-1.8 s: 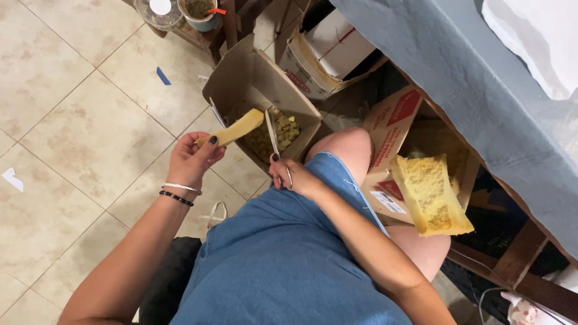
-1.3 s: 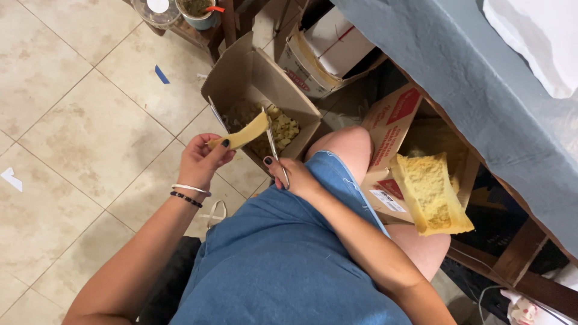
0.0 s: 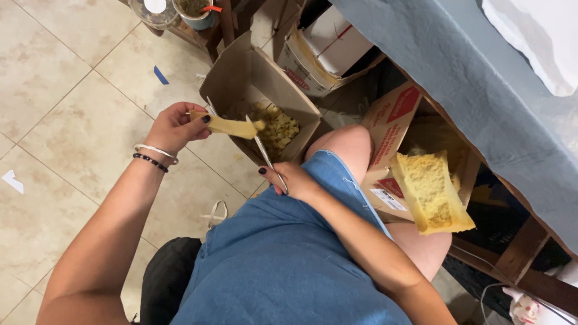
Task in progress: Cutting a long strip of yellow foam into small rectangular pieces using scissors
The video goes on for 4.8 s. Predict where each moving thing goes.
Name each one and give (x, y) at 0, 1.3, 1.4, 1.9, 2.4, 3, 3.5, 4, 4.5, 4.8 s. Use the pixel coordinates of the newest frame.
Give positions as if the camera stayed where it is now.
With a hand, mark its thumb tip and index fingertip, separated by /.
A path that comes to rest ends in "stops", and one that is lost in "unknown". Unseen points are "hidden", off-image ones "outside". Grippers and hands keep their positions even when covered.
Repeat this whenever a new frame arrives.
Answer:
yellow foam strip: (226, 125) (240, 129) (242, 131) (229, 125) (238, 129) (233, 122) (245, 128) (244, 126) (236, 124) (248, 129)
left hand: (209, 117)/(206, 111) (226, 128)/(221, 123) (229, 131)/(224, 125) (215, 125)/(210, 121) (230, 128)/(223, 123) (224, 122)/(217, 117) (239, 129)/(233, 123) (240, 125)/(234, 121) (234, 124)/(227, 119) (249, 128)/(243, 123)

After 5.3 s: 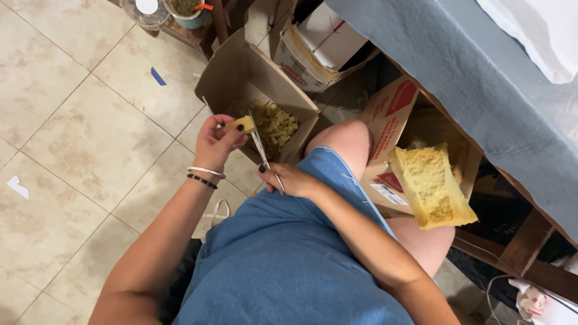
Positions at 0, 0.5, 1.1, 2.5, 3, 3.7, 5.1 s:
metal scissors: (263, 157) (263, 151) (264, 152) (386, 209) (456, 299) (391, 229) (388, 211)
yellow foam sheet: (432, 187) (432, 187) (432, 187) (432, 187) (432, 190) (418, 178) (425, 185)
left hand: (240, 128)/(233, 119) (235, 128)/(231, 119) (243, 129)/(238, 122) (278, 124)/(280, 119) (422, 212)/(402, 216) (387, 207)/(380, 201) (385, 192)/(383, 169)
right hand: (257, 171)/(269, 187) (260, 171)/(271, 184) (260, 169)/(272, 184) (378, 238)/(363, 232) (449, 314)/(432, 322) (379, 243)/(374, 253) (376, 217)/(373, 242)

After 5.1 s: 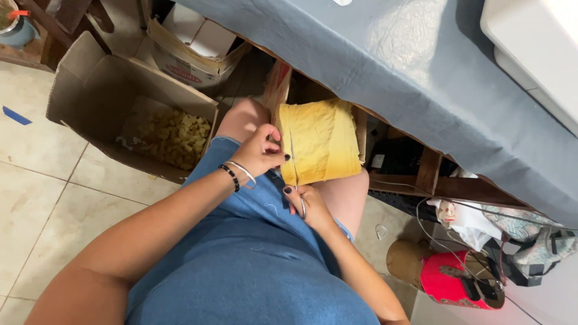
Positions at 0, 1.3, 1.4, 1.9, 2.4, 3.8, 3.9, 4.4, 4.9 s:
metal scissors: (295, 176) (290, 161) (291, 161) (288, 161) (201, 162) (191, 155) (191, 155) (195, 158) (181, 147)
yellow foam strip: hidden (277, 156) (277, 156) (253, 137) (134, 77) (153, 105) (151, 105) (152, 106) (160, 116)
left hand: (285, 159)/(278, 138) (281, 143)/(274, 121) (286, 145)/(276, 122) (256, 121)/(261, 116) (131, 70)/(128, 50) (131, 88)/(125, 78) (131, 89)/(124, 79) (126, 88)/(122, 82) (134, 106)/(125, 98)
right hand: (286, 185)/(292, 210) (284, 171)/(287, 193) (283, 171)/(285, 193) (284, 173)/(278, 192) (199, 189)/(207, 188) (182, 176)/(194, 177) (183, 176)/(194, 177) (185, 177)/(194, 184) (172, 168)/(183, 174)

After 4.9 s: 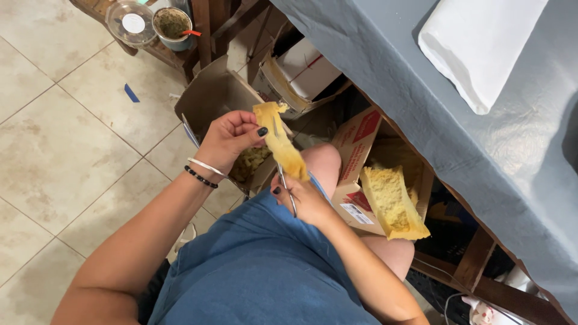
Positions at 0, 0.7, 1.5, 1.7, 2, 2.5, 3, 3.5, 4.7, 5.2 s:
metal scissors: (281, 170) (275, 158) (267, 158) (271, 188) (296, 164) (293, 137) (293, 138) (295, 143) (245, 172) (247, 172)
yellow foam strip: (280, 142) (275, 156) (267, 155) (249, 142) (238, 135) (253, 149) (254, 157) (246, 152) (218, 139) (230, 149)
left hand: (266, 129)/(260, 120) (263, 132)/(254, 120) (261, 137)/(276, 135) (241, 123)/(256, 119) (243, 142)/(237, 105) (255, 167)/(248, 137) (236, 158)/(245, 145) (243, 160)/(245, 143) (217, 148)/(216, 131) (228, 159)/(232, 139)
right hand: (270, 185)/(271, 192) (267, 193)/(271, 194) (258, 185)/(268, 206) (264, 202)/(269, 217) (285, 187)/(280, 184) (266, 155)/(268, 153) (261, 157)/(265, 150) (272, 163)/(272, 156) (238, 187)/(249, 208) (240, 186)/(252, 205)

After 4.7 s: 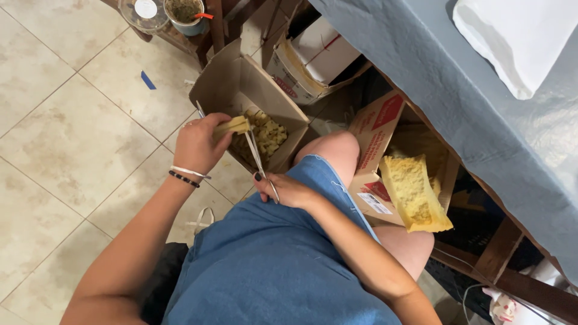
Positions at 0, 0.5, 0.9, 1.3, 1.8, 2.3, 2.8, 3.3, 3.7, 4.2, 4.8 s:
yellow foam strip: (231, 126) (243, 137) (235, 131) (245, 138) (234, 138) (243, 134) (234, 137) (248, 139) (234, 135) (249, 139) (246, 125)
left hand: (231, 136)/(229, 119) (242, 147)/(245, 127) (236, 141)/(238, 122) (249, 148)/(244, 127) (229, 145)/(228, 131) (240, 142)/(241, 127) (234, 145)/(234, 130) (248, 146)/(250, 132) (236, 141)/(238, 127) (252, 145)/(252, 132) (236, 133)/(239, 123)

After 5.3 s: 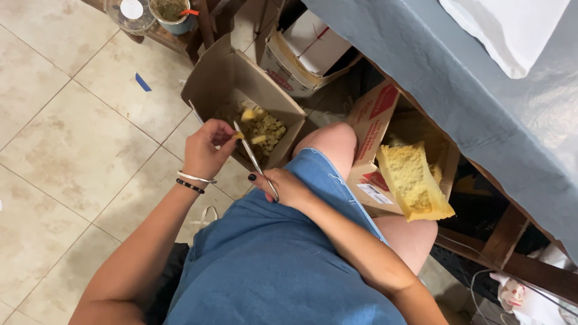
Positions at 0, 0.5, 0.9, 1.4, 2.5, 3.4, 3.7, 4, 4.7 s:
metal scissors: (254, 159) (363, 202) (445, 282) (398, 250) (375, 221) (370, 204) (373, 194) (373, 201) (374, 204)
yellow foam sheet: (413, 181) (413, 181) (413, 181) (410, 186) (405, 179) (400, 181) (403, 183) (406, 181) (408, 171)
yellow foam strip: (238, 135) (242, 122) hidden hidden hidden hidden hidden hidden hidden
yellow foam strip: hidden hidden hidden hidden hidden hidden (363, 195) (373, 186) (377, 193)
left hand: (235, 141)/(230, 134) (244, 131)/(246, 107) (366, 193)/(356, 199) (379, 217)/(373, 210) (374, 188)/(367, 181) (366, 165)/(361, 154) (364, 176)/(359, 168) (371, 173)/(361, 151) (366, 167)/(362, 152)
right hand: (251, 175)/(263, 194) (359, 226)/(348, 232) (449, 304)/(405, 291) (389, 272)/(385, 279) (368, 239)/(364, 257) (360, 224)/(363, 242) (367, 214)/(364, 224) (364, 205)/(368, 228) (363, 196)/(366, 218)

